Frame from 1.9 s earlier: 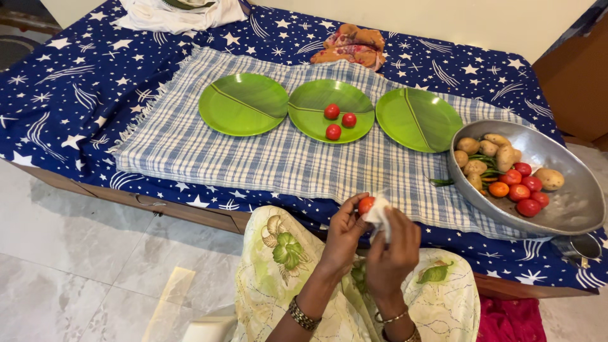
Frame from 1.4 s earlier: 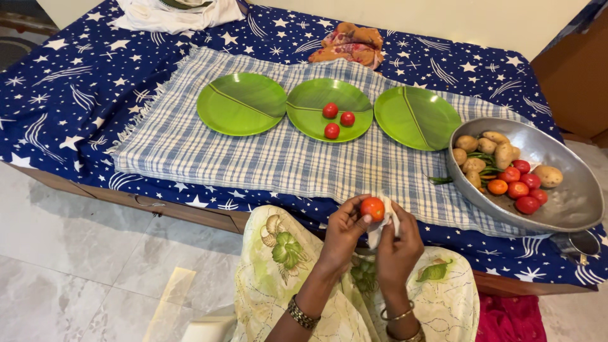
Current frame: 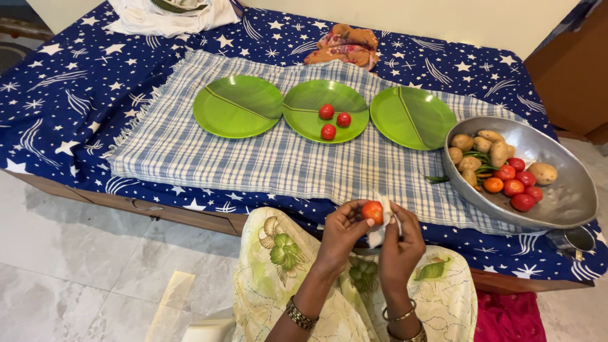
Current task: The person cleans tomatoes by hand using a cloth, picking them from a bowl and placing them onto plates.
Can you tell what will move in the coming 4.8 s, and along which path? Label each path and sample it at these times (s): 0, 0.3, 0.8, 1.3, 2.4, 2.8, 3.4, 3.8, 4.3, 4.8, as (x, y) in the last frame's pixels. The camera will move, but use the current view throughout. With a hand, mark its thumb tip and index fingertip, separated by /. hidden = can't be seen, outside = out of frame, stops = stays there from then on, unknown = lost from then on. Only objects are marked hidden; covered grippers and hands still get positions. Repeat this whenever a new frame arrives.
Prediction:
red tomato: (372, 212) (366, 208) (363, 208) (362, 200) (342, 153) (336, 138) (310, 117) (312, 122) stops
small white cloth: (382, 223) (380, 211) (371, 229) (371, 211) (366, 159) (394, 176) (391, 180) (390, 181) (383, 189) (382, 183)
left hand: (372, 221)/(370, 203) (369, 221)/(369, 198) (365, 216)/(359, 199) (365, 207)/(361, 189) (362, 175)/(361, 154) (339, 143)/(334, 129) (312, 118)/(312, 107) (315, 125)/(315, 103) (438, 130)/(446, 115) (521, 189)/(530, 184)
right hand: (392, 220)/(391, 203) (384, 227)/(383, 207) (382, 222)/(383, 206) (381, 205)/(375, 191) (372, 170)/(369, 158) (402, 173)/(402, 164) (398, 174)/(396, 168) (396, 176)/(394, 169) (390, 181)/(388, 176) (387, 176)/(384, 170)

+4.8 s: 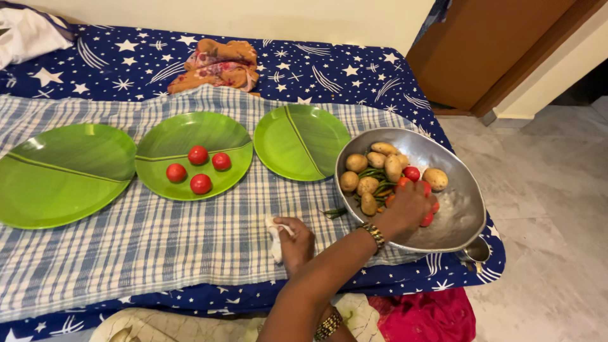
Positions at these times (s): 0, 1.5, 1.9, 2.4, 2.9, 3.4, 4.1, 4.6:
red tomato: (426, 219) (215, 275) (236, 287) (246, 295) (244, 287) (246, 280) (246, 295) (243, 292)
small white cloth: (275, 237) (255, 261) (223, 323) (245, 321) (233, 328) (225, 329) (245, 324) (234, 329)
left hand: (423, 208)/(430, 200) (210, 293)/(202, 267) (240, 309)/(235, 283) (247, 320)/(240, 292) (240, 311)/(237, 287) (239, 308)/(236, 282) (241, 320)/(238, 290) (238, 325)/(234, 291)
right hand: (280, 227)/(275, 220) (266, 264)/(265, 248) (239, 335)/(229, 318) (257, 328)/(251, 307) (246, 341)/(238, 322) outside/(230, 328) (251, 327)/(246, 310) outside/(229, 333)

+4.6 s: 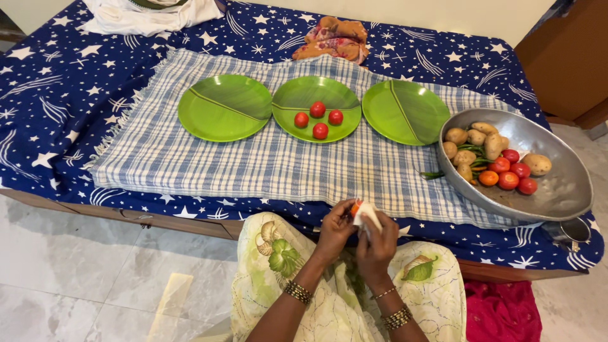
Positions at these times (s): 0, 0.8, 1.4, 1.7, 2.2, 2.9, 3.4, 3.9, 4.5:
small white cloth: (367, 215) (370, 220) (370, 218) (369, 219) (367, 218) (365, 223) (356, 212) (356, 219) (342, 235)
left hand: (359, 222)/(357, 200) (360, 223)/(360, 202) (362, 223)/(362, 201) (362, 222)/(360, 201) (359, 220)/(359, 204) (354, 213)/(353, 197) (351, 216)/(351, 199) (350, 218)/(348, 201) (343, 230)/(348, 216)
right hand: (366, 228)/(365, 215) (373, 220)/(374, 207) (374, 221)/(375, 207) (372, 221)/(374, 207) (372, 221)/(372, 206) (372, 221)/(373, 204) (362, 227)/(356, 208) (359, 229)/(357, 210) (353, 253)/(338, 235)

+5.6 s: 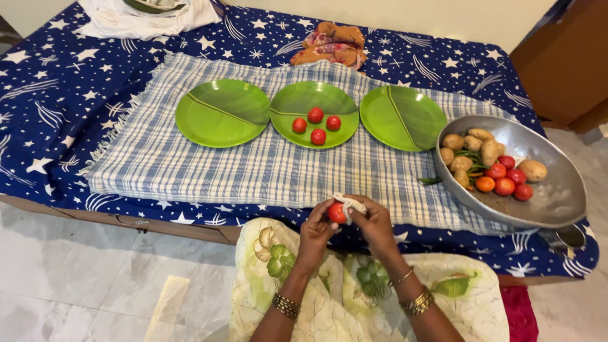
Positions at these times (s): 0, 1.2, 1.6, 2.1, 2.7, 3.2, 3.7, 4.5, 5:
red tomato: (337, 213) (341, 194) (336, 199) (335, 199) hidden hidden (336, 195) (339, 195) (341, 195)
small white cloth: (350, 206) (356, 193) (348, 195) (347, 197) (344, 200) (343, 198) (349, 200) (345, 196) (354, 202)
left hand: (339, 223)/(333, 198) (342, 203)/(335, 184) (342, 210)/(336, 187) (340, 207)/(336, 185) (341, 209)/(336, 190) (340, 207)/(336, 187) (339, 205)/(332, 187) stops
right hand: (348, 208)/(345, 196) (354, 199)/(353, 186) (347, 207)/(345, 191) (347, 210)/(346, 193) (347, 211)/(342, 195) (347, 208)/(343, 193) (348, 207)/(349, 191) (348, 209)/(340, 192) (352, 204)/(352, 189)

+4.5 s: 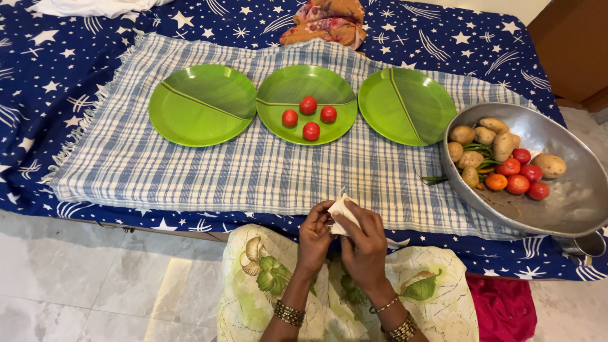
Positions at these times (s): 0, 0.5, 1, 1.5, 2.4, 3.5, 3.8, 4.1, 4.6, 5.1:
red tomato: (336, 212) (338, 212) (338, 211) (341, 213) hidden (335, 231) (350, 244) (349, 247) (346, 247) (347, 231)
small white cloth: (342, 216) (353, 219) (352, 221) (354, 217) (339, 219) (348, 246) (363, 238) (364, 233) (364, 240) (363, 235)
left hand: (336, 224)/(332, 202) (340, 223)/(333, 198) (339, 222)/(333, 198) (341, 223)/(336, 203) (334, 227)/(331, 204) (348, 243)/(338, 219) (356, 255)/(345, 229) (358, 258)/(343, 233) (357, 258)/(341, 233) (353, 241)/(344, 218)
right hand: (346, 230)/(337, 213) (351, 222)/(351, 204) (350, 222)/(351, 204) (353, 219)/(351, 203) (335, 238)/(331, 213) (359, 252)/(350, 234) (363, 238)/(358, 220) (368, 238)/(365, 219) (369, 244)/(367, 226) (365, 237)/(362, 221)

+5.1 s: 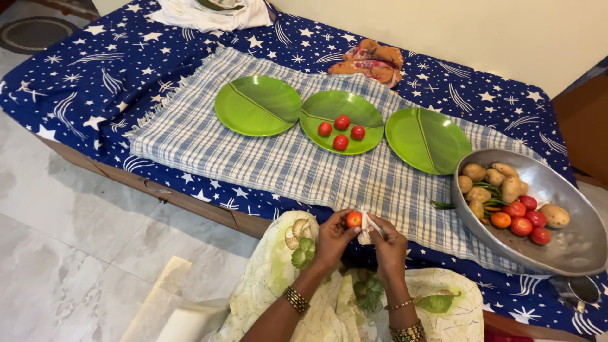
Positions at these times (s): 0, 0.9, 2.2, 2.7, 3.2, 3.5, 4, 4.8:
red tomato: (354, 220) (304, 191) (352, 179) (349, 183) (345, 187) (338, 204) (351, 200) (372, 200)
small white cloth: (368, 227) (322, 228) (376, 177) (359, 162) (364, 185) (371, 200) (367, 204) (384, 214)
left hand: (358, 229)/(353, 210) (305, 194)/(299, 181) (355, 187)/(353, 170) (354, 182)/(354, 167) (347, 193)/(347, 180) (334, 204)/(339, 198) (350, 207)/(348, 192) (375, 219)/(375, 189)
right hand: (369, 228)/(369, 216) (328, 231)/(323, 220) (377, 189)/(375, 171) (367, 182)/(359, 157) (360, 194)/(362, 176) (378, 196)/(374, 189) (378, 197)/(372, 190) (380, 245)/(386, 210)

